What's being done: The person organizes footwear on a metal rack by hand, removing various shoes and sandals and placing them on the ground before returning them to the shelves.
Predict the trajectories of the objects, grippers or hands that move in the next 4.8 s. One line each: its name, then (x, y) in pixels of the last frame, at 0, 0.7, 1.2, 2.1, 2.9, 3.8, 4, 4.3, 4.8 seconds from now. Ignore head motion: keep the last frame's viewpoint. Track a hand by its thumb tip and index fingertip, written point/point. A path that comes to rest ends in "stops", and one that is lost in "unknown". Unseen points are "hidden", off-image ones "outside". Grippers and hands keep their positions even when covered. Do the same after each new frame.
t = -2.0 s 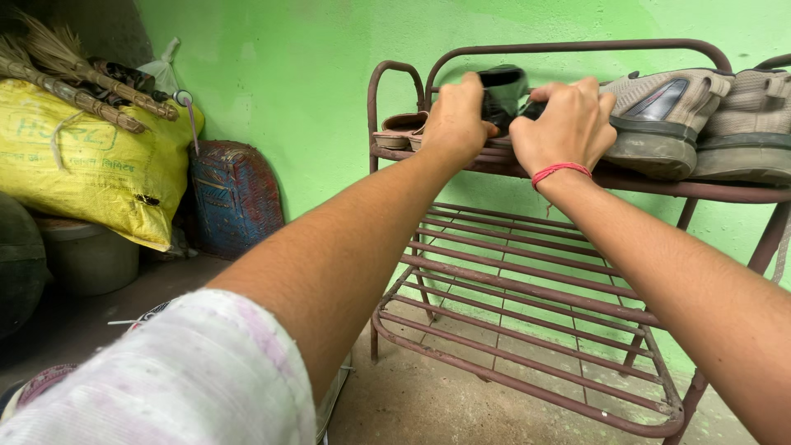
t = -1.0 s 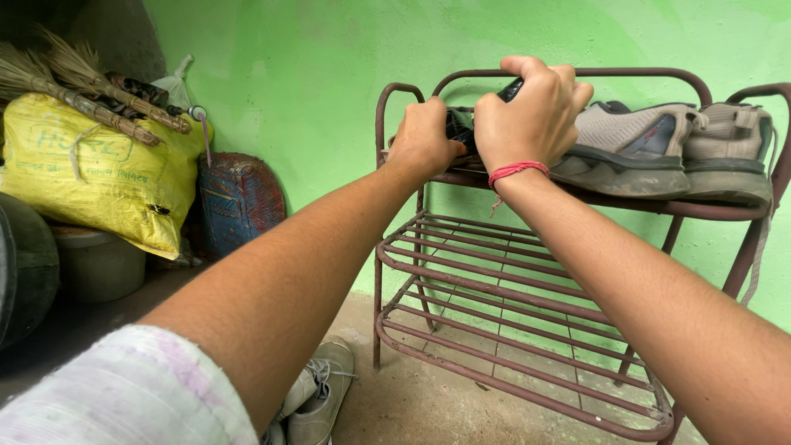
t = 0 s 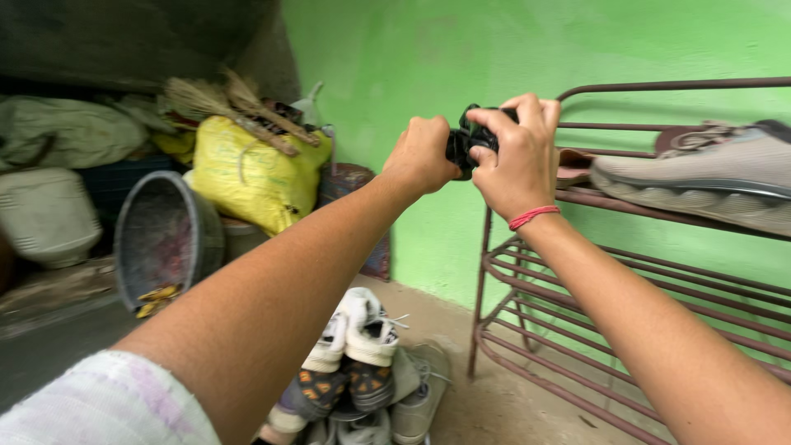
black shoe: (457, 151) (289, 251) (257, 322) (252, 320) (246, 315) stops
black shoe: (484, 130) (239, 241) (227, 323) (246, 333) (261, 365) (266, 383) (264, 411) stops
white sneaker with lettering: (329, 336) (329, 336) (329, 336) (329, 336) (313, 339) (313, 341) (308, 347) (328, 330) (328, 330)
left hand: (462, 176)/(442, 146) (254, 288)/(237, 253) (244, 404)/(232, 367) (252, 396)/(246, 312) (302, 378)/(295, 323) (310, 364)/(304, 311) (316, 357)/(312, 304) (399, 262)/(383, 208) (705, 207)/(697, 128)
right hand: (477, 154)/(471, 117) (268, 258)/(246, 238) (243, 369)/(224, 334) (263, 408)/(249, 339) (318, 348)/(333, 316) (308, 348)/(314, 319) (314, 337)/(320, 306) (387, 248)/(390, 210) (712, 161)/(743, 129)

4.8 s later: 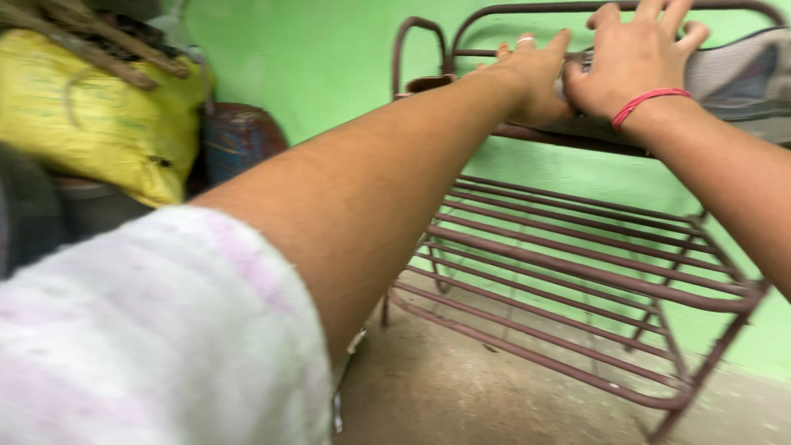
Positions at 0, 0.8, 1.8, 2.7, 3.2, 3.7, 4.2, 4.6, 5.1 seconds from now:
grey running shoe: (711, 87) (652, 89) (648, 80) (652, 90) (603, 87) (469, 185) (420, 381) outside outside
grey running shoe: hidden outside outside (765, 79) (711, 45) (606, 163) (541, 367) outside outside
left hand: (566, 118)/(563, 34) (692, 148)/(695, 58) (641, 168)/(658, 59) (707, 138)/(659, 70) (651, 162)/(644, 87) (527, 268)/(510, 182) outside/(461, 377) outside outside
right hand: (575, 70)/(602, 35) (698, 123)/(716, 45) (713, 156)/(705, 49) (735, 103)/(747, 50) (700, 98)/(731, 57) (590, 201)/(610, 150) (544, 412)/(571, 329) outside outside

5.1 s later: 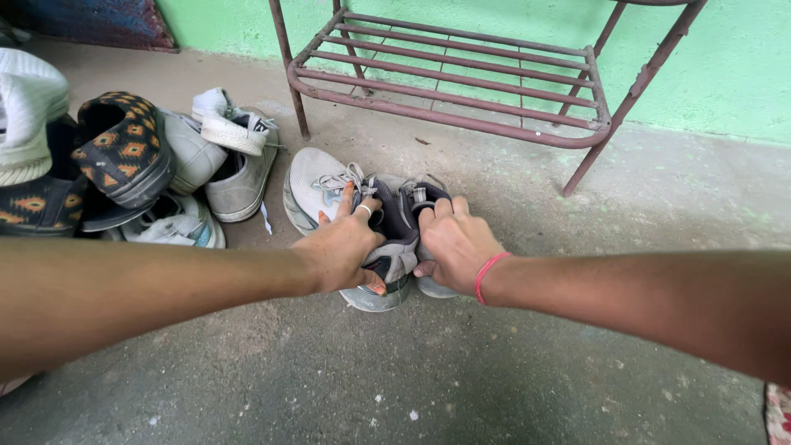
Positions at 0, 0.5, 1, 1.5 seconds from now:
grey running shoe: (430, 232) (415, 233) (418, 227) (415, 220)
left hand: (377, 295)/(375, 249) (361, 316)/(358, 276) (385, 291)/(375, 220) (347, 126)/(329, 42)
right hand: (421, 276)/(436, 223) (421, 297)/(432, 259) (409, 255)/(407, 220) (347, 116)/(355, 55)

